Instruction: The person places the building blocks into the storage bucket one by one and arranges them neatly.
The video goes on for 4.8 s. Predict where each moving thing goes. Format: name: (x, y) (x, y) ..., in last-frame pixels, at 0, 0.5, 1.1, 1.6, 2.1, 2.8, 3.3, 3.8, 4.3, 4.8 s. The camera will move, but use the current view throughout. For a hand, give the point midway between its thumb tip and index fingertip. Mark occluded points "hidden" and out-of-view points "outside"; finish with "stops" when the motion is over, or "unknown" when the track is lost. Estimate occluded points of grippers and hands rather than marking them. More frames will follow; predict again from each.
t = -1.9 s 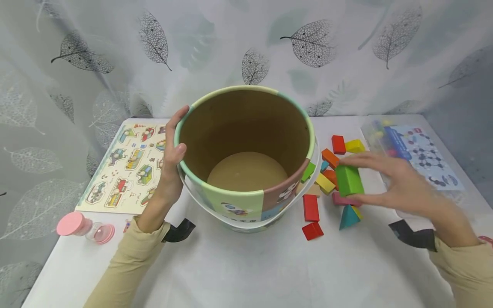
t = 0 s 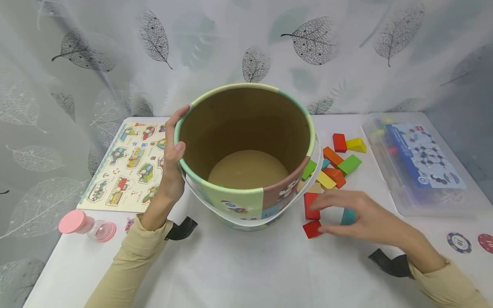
small red block: (312, 229) (316, 232) (331, 203) (310, 110) (272, 115) hidden hidden hidden hidden hidden
teal triangular block: (348, 216) (348, 216) (348, 216) (348, 216) (348, 216) (348, 216) (351, 216) (348, 214) (354, 167) (284, 119)
right hand: (320, 222) (312, 239) (333, 209) (317, 119) (280, 123) (341, 162) (353, 218) (348, 219) (357, 173) (292, 122)

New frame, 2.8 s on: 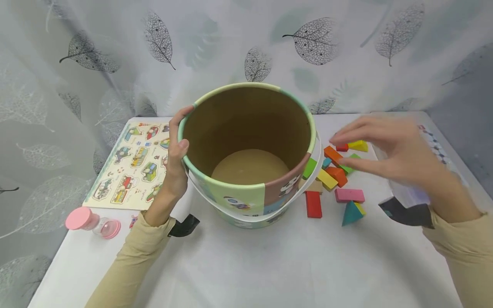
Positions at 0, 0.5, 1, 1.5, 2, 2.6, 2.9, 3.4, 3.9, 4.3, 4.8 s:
teal triangular block: (351, 214) (352, 214) (349, 212) (354, 164) (283, 117) (275, 172) stops
pink rectangular block: (350, 195) (350, 195) (350, 195) (350, 195) (350, 195) (350, 195) (350, 195) (350, 195) (349, 194) (356, 185) (351, 109)
right hand: (342, 160) (354, 216) (349, 218) (358, 170) (293, 120) (281, 127) (307, 126) (348, 174) (350, 196) (356, 186) (358, 116)

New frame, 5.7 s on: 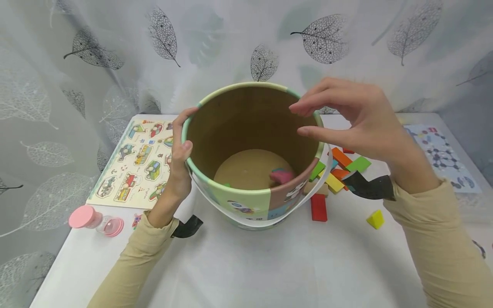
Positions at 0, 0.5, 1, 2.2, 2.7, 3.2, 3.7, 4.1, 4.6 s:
pink rectangular block: (282, 177) (237, 162) stops
red rectangular block: (319, 207) (319, 207) (319, 207) (320, 215) (332, 200) (352, 126) (291, 119) (243, 182) (243, 182)
right hand: (304, 125) (341, 142) (327, 202) (320, 218) (333, 202) (356, 132) (295, 123) (299, 132) (355, 170)

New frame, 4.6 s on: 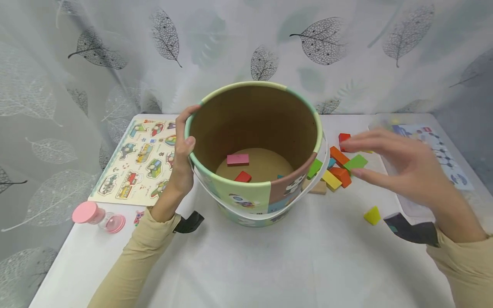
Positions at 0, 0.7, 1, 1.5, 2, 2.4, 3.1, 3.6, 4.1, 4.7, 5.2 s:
small yellow triangular block: (372, 216) (372, 216) (360, 209) (362, 205) (353, 129) (286, 114) (229, 171) stops
large yellow wedge block: (363, 144) (363, 144) (363, 144) (363, 144) (363, 144) (363, 144) (363, 144) (363, 144) (363, 144) (355, 145) (357, 132)
right hand: (352, 166) (368, 217) (354, 212) (360, 207) (354, 136) (291, 119) (310, 112) (363, 111) (361, 132) (361, 146) (362, 130)

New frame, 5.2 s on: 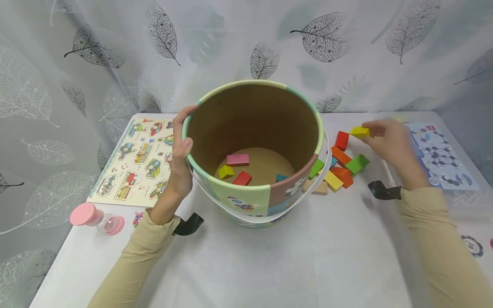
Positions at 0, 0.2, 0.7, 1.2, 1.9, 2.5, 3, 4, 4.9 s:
large yellow wedge block: (360, 132) (363, 109) (309, 90) (294, 138) (267, 181) stops
plain wooden block: (319, 187) (319, 187) (319, 187) (319, 187) (319, 187) (319, 187) (316, 189) (345, 140) (290, 113)
right hand: (365, 130) (370, 107) (322, 93) (301, 109) (343, 124) (321, 183) (317, 190) (350, 147) (297, 117)

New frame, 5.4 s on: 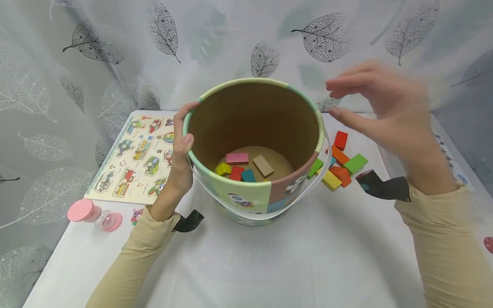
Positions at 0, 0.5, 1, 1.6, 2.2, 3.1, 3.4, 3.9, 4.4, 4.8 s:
flat green rectangular block: (315, 168) (315, 168) (314, 169) (313, 169) (352, 131) (296, 108) (293, 109) (285, 169) stops
right hand: (334, 103) (328, 156) (312, 172) (310, 171) (352, 132) (301, 111) (296, 110) (321, 99) (345, 158) (336, 186)

